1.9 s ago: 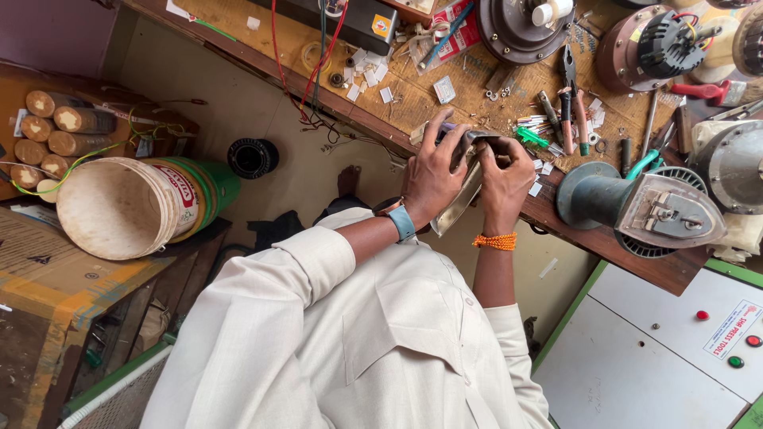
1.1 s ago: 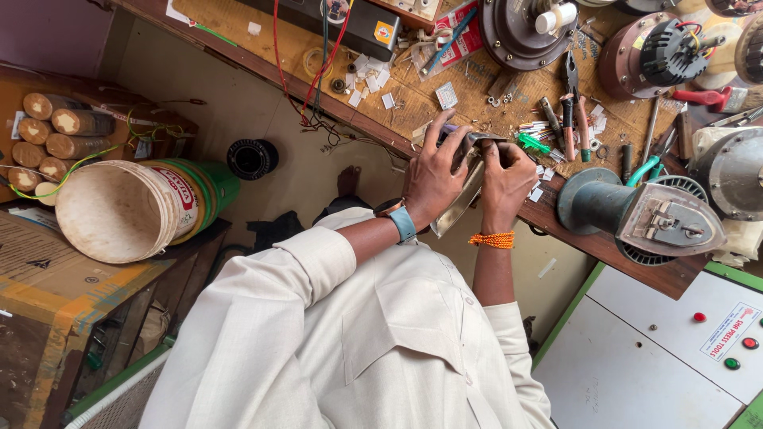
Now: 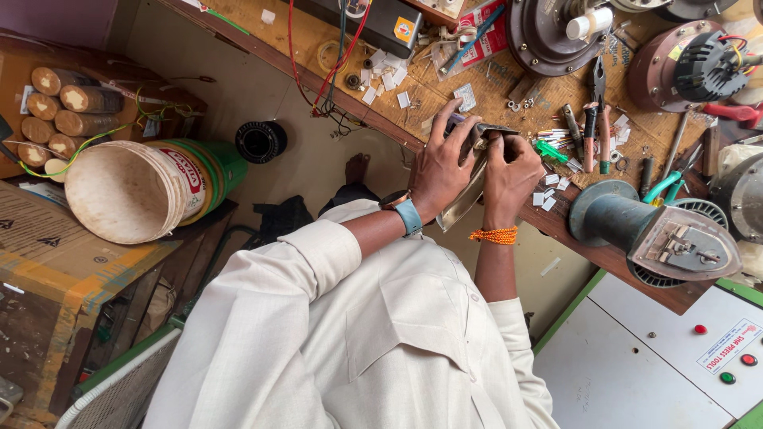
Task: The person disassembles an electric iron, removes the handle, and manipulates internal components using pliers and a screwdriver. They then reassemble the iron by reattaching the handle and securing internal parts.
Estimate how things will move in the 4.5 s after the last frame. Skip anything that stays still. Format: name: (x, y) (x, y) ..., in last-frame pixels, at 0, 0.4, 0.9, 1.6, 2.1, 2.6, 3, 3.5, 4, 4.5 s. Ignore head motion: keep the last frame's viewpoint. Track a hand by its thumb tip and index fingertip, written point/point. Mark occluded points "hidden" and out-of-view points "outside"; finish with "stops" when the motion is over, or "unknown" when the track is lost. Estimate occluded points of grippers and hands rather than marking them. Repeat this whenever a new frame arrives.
metal iron cover with purple handle: (469, 179) (471, 172) (454, 161) (451, 164) (455, 169) (469, 174) (466, 178) (467, 178) (457, 176) (453, 174)
left hand: (474, 154)/(476, 116) (475, 150)/(475, 113) (441, 130)/(442, 102) (451, 151)/(443, 104) (452, 155)/(449, 107) (469, 159)/(464, 112) (465, 166)/(461, 116) (470, 164)/(473, 116) (458, 160)/(461, 111) (453, 159)/(455, 110)
right hand: (498, 135)/(501, 138) (495, 134)/(500, 132) (490, 93)/(495, 90) (457, 118)/(465, 116) (459, 123)/(466, 126) (474, 134)/(481, 131) (477, 132)/(481, 131) (486, 135)/(492, 135) (469, 134)/(480, 129) (468, 131)/(477, 126)

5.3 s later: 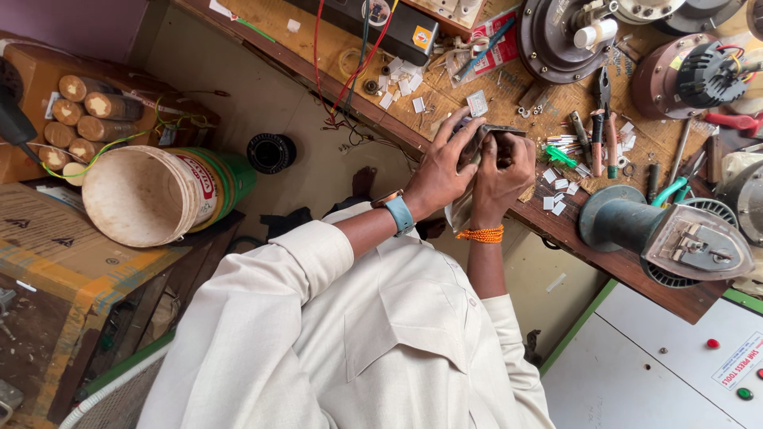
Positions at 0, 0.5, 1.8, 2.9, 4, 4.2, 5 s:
metal iron cover with purple handle: (471, 178) (468, 176) (465, 180) (457, 176) (457, 170) (455, 171) (455, 162)
left hand: (472, 166)/(481, 117) (466, 162)/(473, 111) (465, 169)/(475, 120) (456, 167)/(467, 120) (456, 159)/(467, 112) (455, 157)/(462, 108) (448, 148)/(453, 101)
right hand: (490, 137)/(498, 136) (485, 133)/(490, 134) (485, 139)/(495, 140) (472, 142)/(483, 139) (477, 138)/(485, 132) (472, 137)/(479, 129) (486, 130)/(491, 130)

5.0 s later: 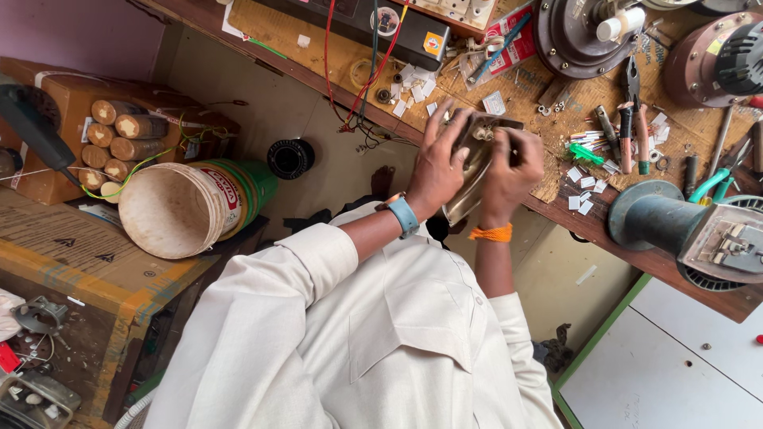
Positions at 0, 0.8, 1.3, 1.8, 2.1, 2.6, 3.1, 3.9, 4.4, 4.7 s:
metal iron cover with purple handle: (473, 166) (460, 167) (449, 161) (461, 159) (479, 154) (485, 165) (493, 169) (503, 176) (508, 180) (514, 181)
left hand: (465, 151)/(468, 104) (457, 141)/(458, 100) (436, 138)/(437, 107) (448, 136)/(440, 121) (467, 138)/(451, 116) (467, 150)/(482, 104) (474, 161)/(497, 105) (478, 157)/(508, 109) (486, 171)/(505, 114) (490, 168)/(515, 116)
right hand: (505, 130)/(509, 130) (488, 138)/(477, 126) (520, 102)/(523, 99) (438, 188)/(500, 131) (451, 179)/(522, 125) (459, 195)/(531, 136) (467, 196)/(533, 141) (524, 140)/(532, 136) (528, 141)/(533, 140) (543, 146)/(550, 135)

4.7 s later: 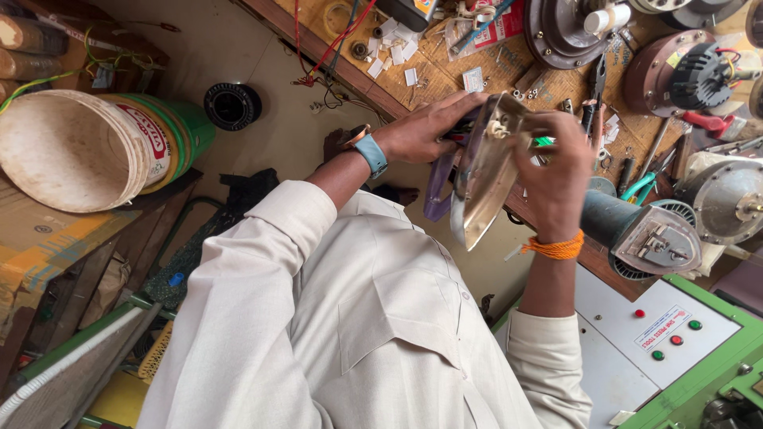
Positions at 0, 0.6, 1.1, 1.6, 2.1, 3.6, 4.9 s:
metal iron cover with purple handle: (482, 164) (477, 171) (459, 176) (503, 131) (474, 121) (431, 130) (460, 147)
left hand: (459, 148)/(492, 98) (455, 149)/(497, 98) (437, 153)/(484, 108) (478, 114)/(482, 97) (462, 82)/(461, 56) (409, 122)/(435, 70) (434, 136)/(457, 80)
right hand: (517, 133)/(526, 123) (525, 139)/(518, 127) (500, 151)/(500, 133) (573, 96)/(525, 66) (502, 85)/(471, 63) (501, 72)/(499, 46) (507, 141)/(509, 139)

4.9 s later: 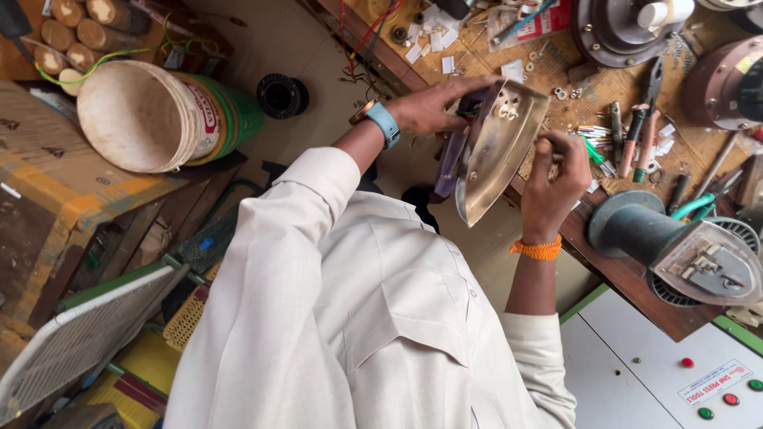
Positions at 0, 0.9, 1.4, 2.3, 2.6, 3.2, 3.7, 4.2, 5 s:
metal iron cover with purple handle: (494, 145) (492, 165) (499, 161) (358, 83) (324, 121) (392, 150) (500, 158) (528, 143) (533, 143)
grey smartphone: hidden hidden hidden (479, 241) (424, 145) hidden hidden hidden hidden
left hand: (468, 132)/(498, 77) (474, 152)/(507, 101) (481, 149)/(515, 97) (337, 76)/(340, 34) (306, 116)/(301, 78) (355, 137)/(367, 101) (463, 127)/(487, 79) (488, 121)/(505, 65) (502, 114)/(526, 59)
right hand: (542, 137)/(544, 135) (523, 142)/(529, 126) (527, 125)/(532, 118) (486, 257)/(479, 254) (435, 144)/(440, 144) (446, 162)/(444, 156) (533, 127)/(544, 118) (563, 110)/(576, 88) (570, 108)/(582, 97)

